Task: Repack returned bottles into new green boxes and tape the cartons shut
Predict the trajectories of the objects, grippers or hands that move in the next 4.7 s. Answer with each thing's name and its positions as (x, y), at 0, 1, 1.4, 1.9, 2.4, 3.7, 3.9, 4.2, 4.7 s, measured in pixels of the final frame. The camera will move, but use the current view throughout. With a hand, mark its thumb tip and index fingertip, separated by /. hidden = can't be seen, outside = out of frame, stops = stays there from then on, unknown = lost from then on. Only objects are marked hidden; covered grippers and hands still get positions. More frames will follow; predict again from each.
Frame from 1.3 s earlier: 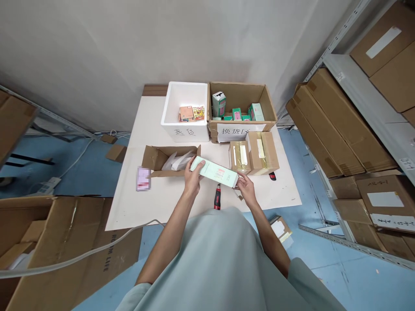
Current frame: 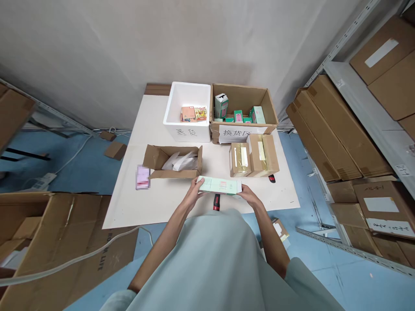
green product box: (219, 185) (213, 191) (211, 196) (209, 204) hidden hidden hidden hidden (215, 184)
pink bottle: hidden (242, 168) (233, 163) (231, 166) (237, 168) (231, 169) (232, 171) (227, 169) (235, 178)
left hand: (204, 177)/(203, 178) (208, 185)/(203, 186) (222, 169)/(236, 173) (231, 179)/(226, 165) (228, 179)/(236, 178) (223, 176)/(230, 176) (227, 180)/(231, 178) (226, 184)/(221, 170) (218, 188)/(212, 179)
right hand: (231, 194)/(229, 187) (261, 154)/(257, 149) (247, 136)/(227, 137) (238, 141)/(232, 137) (252, 140)/(233, 140) (241, 148)/(232, 144) (241, 150)/(233, 145) (237, 152)/(232, 148) (243, 167)/(242, 160)

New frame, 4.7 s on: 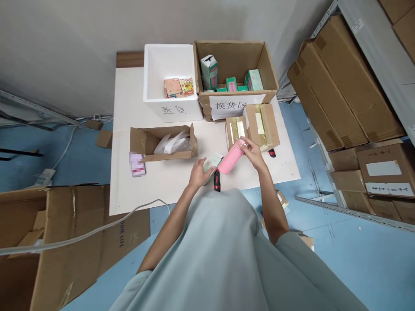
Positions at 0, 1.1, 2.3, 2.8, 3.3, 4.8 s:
green product box: (211, 164) (202, 174) (208, 170) (210, 174) (214, 180) (219, 170)
pink bottle: (231, 156) (228, 151) (227, 158) (229, 160) (233, 172) hidden
left hand: (215, 168)/(208, 159) (189, 186)/(190, 173) (196, 183)/(196, 170) (202, 187)/(201, 173) (200, 190)/(203, 178) (208, 182)/(210, 168)
right hand: (238, 144)/(238, 136) (226, 146)/(229, 134) (229, 158)/(232, 150) (229, 162)/(232, 153) (234, 177)/(232, 169) (233, 164)/(233, 163)

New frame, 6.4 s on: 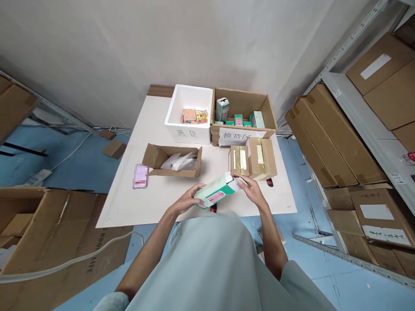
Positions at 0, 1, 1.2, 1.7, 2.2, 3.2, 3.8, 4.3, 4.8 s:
green product box: (215, 191) (223, 186) (228, 181) (235, 167) (251, 111) (231, 115) stops
open carton with white wrapping: (172, 161) (172, 161) (172, 161) (172, 161) (172, 161) (172, 160) (216, 194) (304, 296) outside
left hand: (202, 203)/(208, 188) (219, 197)/(217, 181) (223, 189)/(218, 175) (234, 169)/(229, 161) unknown
right hand: (238, 180)/(231, 174) (242, 170)/(237, 169) (244, 165)/(241, 162) (250, 145)/(247, 141) (258, 108)/(257, 109) (198, 159)/(193, 162) (243, 220)/(238, 209) outside unknown

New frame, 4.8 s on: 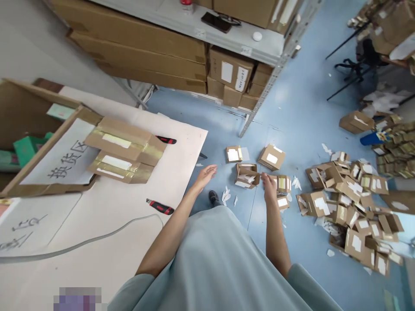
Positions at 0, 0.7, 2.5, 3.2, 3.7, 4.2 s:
small taped carton: (121, 168) (121, 168) (134, 243) (133, 240) (127, 239) (129, 235)
left hand: (217, 167)/(218, 166) (122, 210)/(131, 204) (127, 272)/(115, 270) (127, 271)/(123, 267) (124, 277)/(123, 271) (115, 271)/(107, 270)

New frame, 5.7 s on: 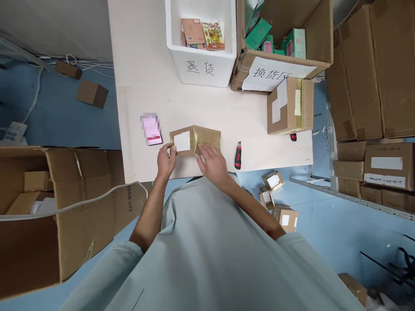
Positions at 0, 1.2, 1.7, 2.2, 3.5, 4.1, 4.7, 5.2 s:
small taped carton: (195, 141) (209, 154) (198, 151) (198, 151) (214, 152) (218, 150) stops
red and black utility knife: (238, 155) (238, 155) (238, 155) (238, 155) (230, 156) (164, 150) (162, 151) (173, 152)
left hand: (175, 146)/(174, 145) (191, 157)/(189, 156) (258, 130)/(255, 123) (277, 133)/(269, 123) (190, 156)/(191, 150) (197, 155)/(199, 148) stops
right hand: (195, 154)/(194, 145) (231, 154)/(229, 155) (300, 128)/(300, 126) (296, 126)/(289, 124) (238, 153)/(241, 149) (204, 155)/(207, 154) (203, 153)/(206, 151) (213, 151)/(212, 151)

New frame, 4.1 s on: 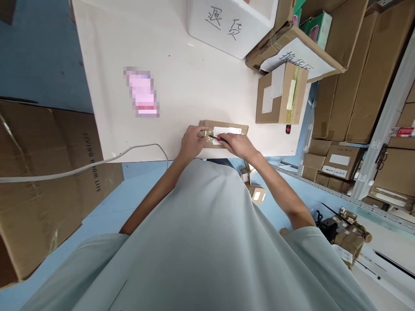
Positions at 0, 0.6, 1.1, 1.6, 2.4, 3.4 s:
red and black utility knife: (221, 139) (217, 136) (221, 136) (255, 140) (247, 140) (254, 133)
left hand: (206, 138)/(208, 129) (208, 136)/(208, 129) (208, 136)/(207, 129) (208, 137)/(210, 130) (211, 118)/(206, 130) (197, 123)/(197, 131)
right hand: (219, 140)/(218, 139) (217, 137)/(216, 135) (227, 136)/(222, 136) (257, 140)/(252, 141) (244, 141)/(239, 141) (253, 132)/(245, 128)

